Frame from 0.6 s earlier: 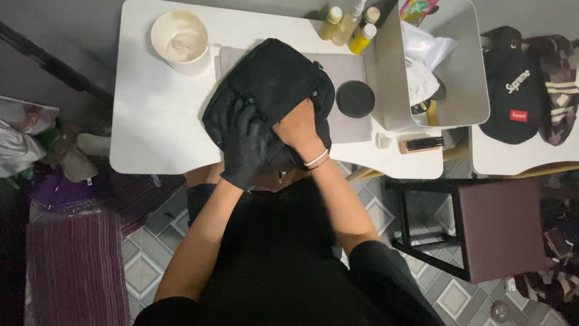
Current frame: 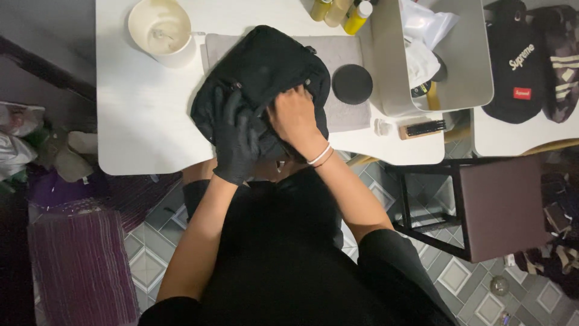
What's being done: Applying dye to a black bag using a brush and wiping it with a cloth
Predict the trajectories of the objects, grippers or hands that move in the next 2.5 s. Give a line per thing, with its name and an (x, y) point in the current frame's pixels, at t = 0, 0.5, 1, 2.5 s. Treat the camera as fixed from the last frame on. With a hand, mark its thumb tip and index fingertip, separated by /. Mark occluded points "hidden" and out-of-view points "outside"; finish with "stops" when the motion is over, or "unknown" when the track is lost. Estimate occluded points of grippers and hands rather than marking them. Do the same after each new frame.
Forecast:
left hand: (257, 123)/(250, 105) (260, 121)/(252, 93) (263, 127)/(257, 104) (259, 116)/(241, 84)
right hand: (265, 111)/(280, 105) (261, 117)/(251, 89) (264, 114)/(277, 109) (272, 128)/(264, 107)

